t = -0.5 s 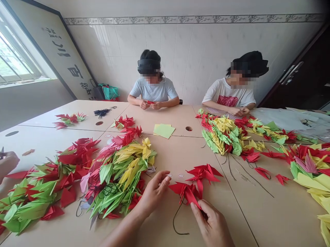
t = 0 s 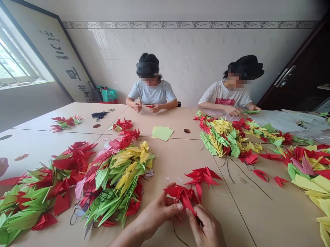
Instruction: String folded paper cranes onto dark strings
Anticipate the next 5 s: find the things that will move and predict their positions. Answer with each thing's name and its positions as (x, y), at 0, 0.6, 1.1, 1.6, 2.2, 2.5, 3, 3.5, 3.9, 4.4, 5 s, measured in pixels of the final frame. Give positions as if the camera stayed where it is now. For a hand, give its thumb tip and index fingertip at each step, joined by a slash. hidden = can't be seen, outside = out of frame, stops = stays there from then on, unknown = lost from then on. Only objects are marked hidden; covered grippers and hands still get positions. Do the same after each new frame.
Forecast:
left hand: (184, 205)/(177, 185) (157, 214)/(152, 193) (146, 224)/(145, 216) (142, 223)/(143, 217) (145, 215)/(146, 212) (146, 215)/(147, 213) (144, 214)/(147, 213) (142, 216)/(147, 213) (143, 221)/(149, 219) (129, 230)/(135, 222) (165, 223)/(164, 199)
right hand: (189, 209)/(189, 222) (192, 215)/(199, 236) (189, 227)/(197, 241) (207, 173)/(206, 166) (228, 182)/(215, 172) (230, 188)/(211, 178) (217, 191)/(196, 182) (204, 202)/(183, 194) (210, 213)/(191, 204) unknown

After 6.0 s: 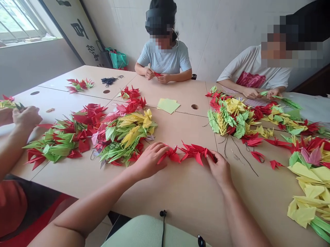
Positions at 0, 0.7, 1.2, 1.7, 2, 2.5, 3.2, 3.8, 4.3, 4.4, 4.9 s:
dark string of red paper cranes: (186, 154) (194, 152) (193, 152) (197, 153) (196, 154) (181, 154) (183, 153) (183, 152) (180, 156) (179, 156) (176, 136)
left hand: (166, 160)/(170, 150) (183, 153)/(186, 151) (184, 150)/(183, 150) (189, 150)/(188, 151) (200, 152)/(198, 150) (161, 157)/(161, 145) (172, 165)/(168, 147) (174, 160)/(173, 143) (180, 146)/(181, 142) (187, 143)/(188, 139) (184, 114)/(182, 114)

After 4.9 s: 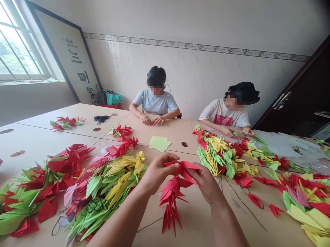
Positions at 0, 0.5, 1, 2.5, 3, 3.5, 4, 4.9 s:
dark string of red paper cranes: (175, 189) (181, 182) (186, 194) (186, 188) (188, 190) (188, 188) (189, 182) (188, 185)
left hand: (181, 164)/(179, 161) (172, 152)/(175, 155) (190, 181)/(190, 169) (187, 174)/(190, 161) (188, 174)/(187, 177) (188, 173)/(186, 175) (190, 178)/(185, 176) (191, 178)/(183, 170)
right hand: (186, 166)/(183, 173) (194, 169)/(193, 178) (194, 174)/(194, 183) (190, 182)/(198, 165) (193, 179)/(197, 170) (198, 183)/(189, 181) (192, 178)/(191, 169) (193, 179)/(200, 164)

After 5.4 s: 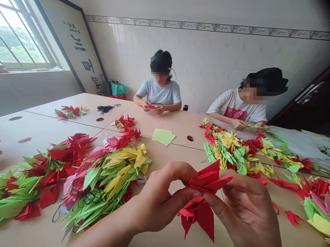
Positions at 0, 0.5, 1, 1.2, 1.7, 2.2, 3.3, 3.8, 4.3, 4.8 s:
dark string of red paper cranes: (201, 196) (197, 196) (194, 201) (190, 199) (186, 208) (182, 209) (181, 202) (182, 202) (184, 199) (191, 199)
left hand: (198, 193)/(199, 181) (191, 188)/(205, 186) (201, 188)/(194, 191) (200, 187)/(189, 186) (196, 176)/(199, 175) (191, 172)/(190, 177) (189, 169)/(187, 167) (186, 171)/(187, 172) (185, 168)/(180, 142) (200, 186)/(193, 156)
right hand: (208, 193)/(224, 180) (211, 193)/(201, 180) (204, 187)/(201, 193) (199, 186)/(198, 196) (192, 191)/(188, 206) (189, 194)/(187, 207) (191, 191)/(191, 178) (192, 190)/(191, 180) (194, 182)/(193, 183) (199, 179)/(202, 198)

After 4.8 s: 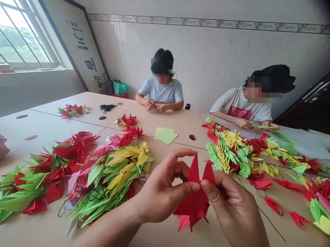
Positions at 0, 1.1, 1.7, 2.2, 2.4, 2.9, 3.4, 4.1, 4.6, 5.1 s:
dark string of red paper cranes: (194, 198) (199, 190) (199, 183) (192, 197) (194, 195) (195, 194) (190, 185) (193, 185) (190, 186) (193, 182)
left hand: (203, 185)/(196, 155) (202, 184)/(197, 161) (197, 175)/(197, 160) (195, 174)/(191, 155) (193, 173)/(188, 151) (195, 173)/(190, 152) (185, 159)/(184, 147) (192, 164)/(190, 157) (196, 168)/(187, 159) (198, 173)/(192, 155)
right hand: (202, 178)/(205, 197) (212, 171)/(210, 190) (202, 174)/(196, 164) (212, 169)/(212, 164) (217, 168)/(219, 169) (218, 168)/(222, 168) (213, 177)/(211, 158) (205, 180)/(199, 176) (197, 177)/(193, 172) (202, 169)/(206, 149)

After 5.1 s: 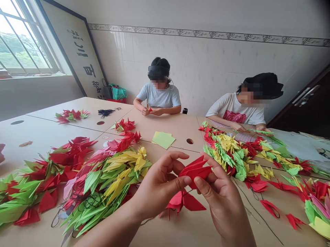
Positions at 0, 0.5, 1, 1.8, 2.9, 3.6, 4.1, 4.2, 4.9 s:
dark string of red paper cranes: (189, 185) (204, 197) (200, 186) (196, 183) (187, 188) (190, 185) (191, 182) (192, 181) (195, 176)
left hand: (194, 176)/(188, 159) (210, 233)/(209, 184) (202, 196)/(202, 186) (192, 178)/(192, 167) (189, 165)/(185, 179) (185, 166)/(187, 178) (187, 167)/(185, 177) (188, 167)/(188, 169) (193, 173)/(190, 163)
right hand: (197, 172)/(201, 153) (219, 167)/(213, 172) (228, 169)/(222, 166) (221, 174)/(239, 149) (198, 181)/(195, 178) (200, 178)/(201, 186) (200, 178)/(199, 185) (201, 177)/(200, 181) (201, 179)/(200, 176)

